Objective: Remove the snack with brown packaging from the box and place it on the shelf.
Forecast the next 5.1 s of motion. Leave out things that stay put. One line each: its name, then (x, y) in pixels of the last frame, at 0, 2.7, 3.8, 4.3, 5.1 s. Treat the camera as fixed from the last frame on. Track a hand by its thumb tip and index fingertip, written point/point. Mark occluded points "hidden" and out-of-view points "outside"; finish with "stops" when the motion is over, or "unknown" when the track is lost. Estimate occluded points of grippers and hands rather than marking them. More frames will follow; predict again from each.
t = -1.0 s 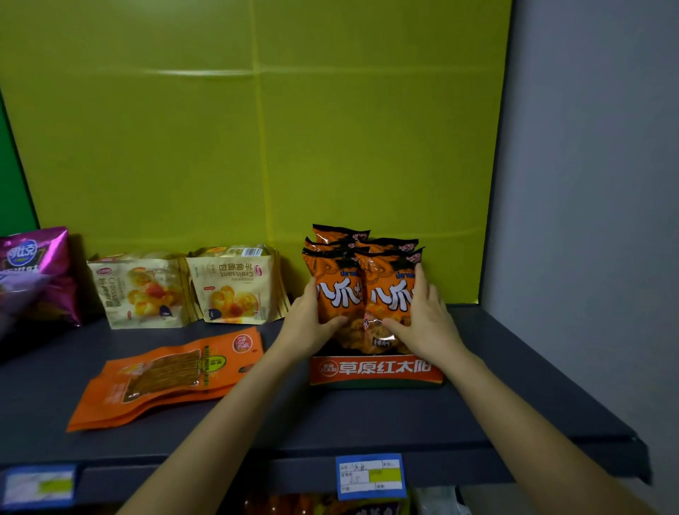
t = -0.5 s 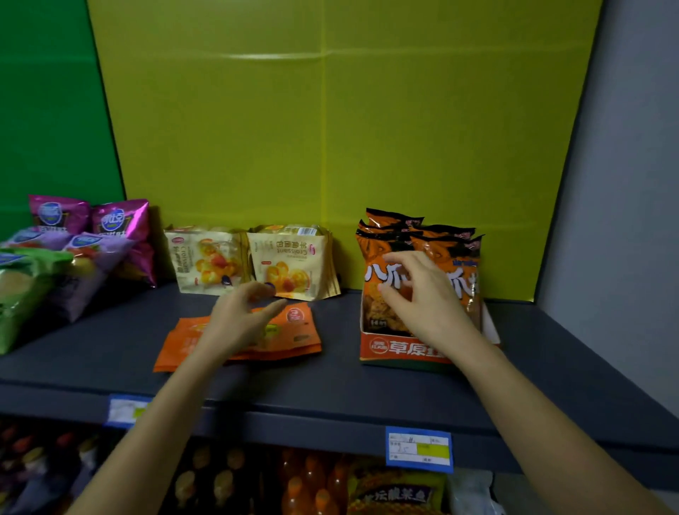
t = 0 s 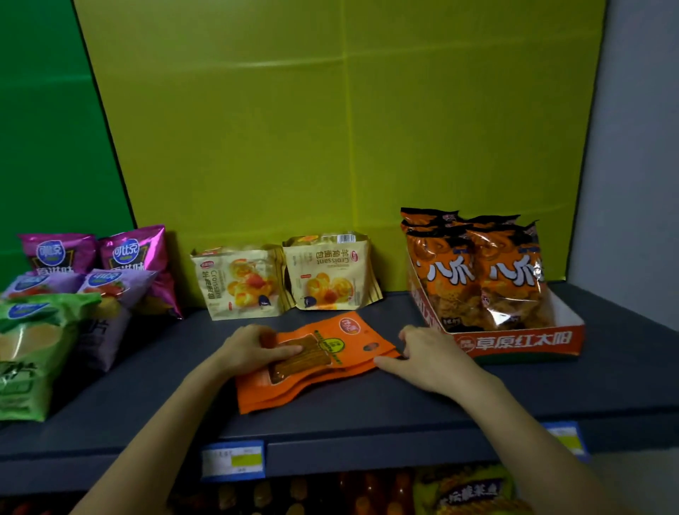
orange snack packet with clear window: (302, 356) outside outside outside outside
orange snack packet with clear window: (324, 375) outside outside outside outside
left hand: (301, 346)/(279, 345) outside outside outside outside
right hand: (371, 356)/(399, 340) outside outside outside outside

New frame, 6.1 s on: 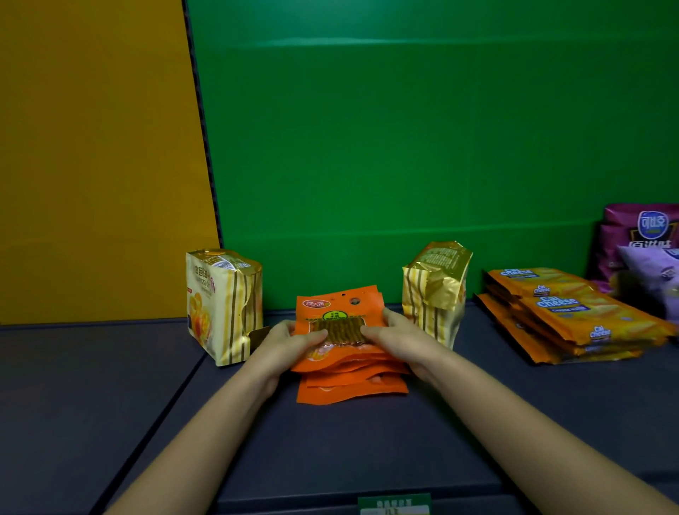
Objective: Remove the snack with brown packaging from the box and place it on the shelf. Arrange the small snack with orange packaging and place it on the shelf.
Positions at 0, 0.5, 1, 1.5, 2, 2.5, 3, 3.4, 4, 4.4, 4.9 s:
stack of orange snack packets: (351, 382) (351, 380) (353, 381) (350, 380) (350, 370) (337, 373) (345, 378) stops
cream and gold croissant bag: (224, 306) (224, 306) (224, 306) (224, 306) (224, 306) (224, 306) (224, 306) (230, 296) (214, 291) (186, 299) (166, 241)
cream and gold croissant bag: (436, 293) (436, 293) (436, 293) (436, 293) (436, 293) (436, 293) (436, 293) (439, 298) (451, 291) (458, 295) (504, 265)
left hand: (329, 330)/(310, 325) (325, 317)/(328, 309) (336, 322)/(327, 312) (339, 397)/(321, 315) (334, 390)/(321, 317) (309, 318)/(314, 317) (273, 313)/(274, 307) (272, 305)/(189, 282) (256, 309)/(195, 285) (204, 299)/(166, 306) (163, 237)/(127, 231)
right hand: (358, 324)/(366, 314) (370, 320)/(375, 314) (357, 320)/(362, 316) (379, 400)/(374, 325) (370, 382)/(376, 317) (352, 302)/(362, 309) (385, 329)/(375, 317) (414, 298)/(484, 265) (425, 306)/(491, 288) (440, 297)/(477, 305) (496, 271)/(525, 266)

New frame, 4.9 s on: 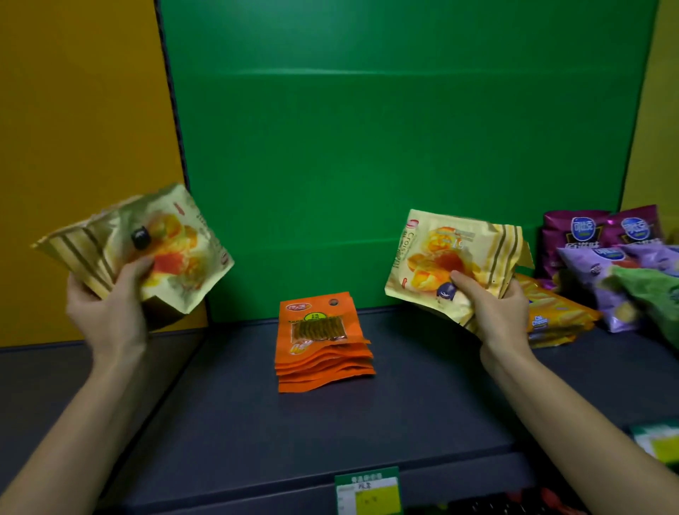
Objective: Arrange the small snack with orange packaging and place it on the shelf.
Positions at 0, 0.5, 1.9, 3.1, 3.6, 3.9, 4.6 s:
cream and gold croissant bag: (149, 255) (510, 232) outside outside outside outside outside
cream and gold croissant bag: (454, 265) outside outside outside outside outside outside
left hand: (147, 250)/(113, 245) (472, 233)/(436, 219) outside outside outside outside outside
right hand: (448, 271)/(472, 266) outside outside outside outside outside outside

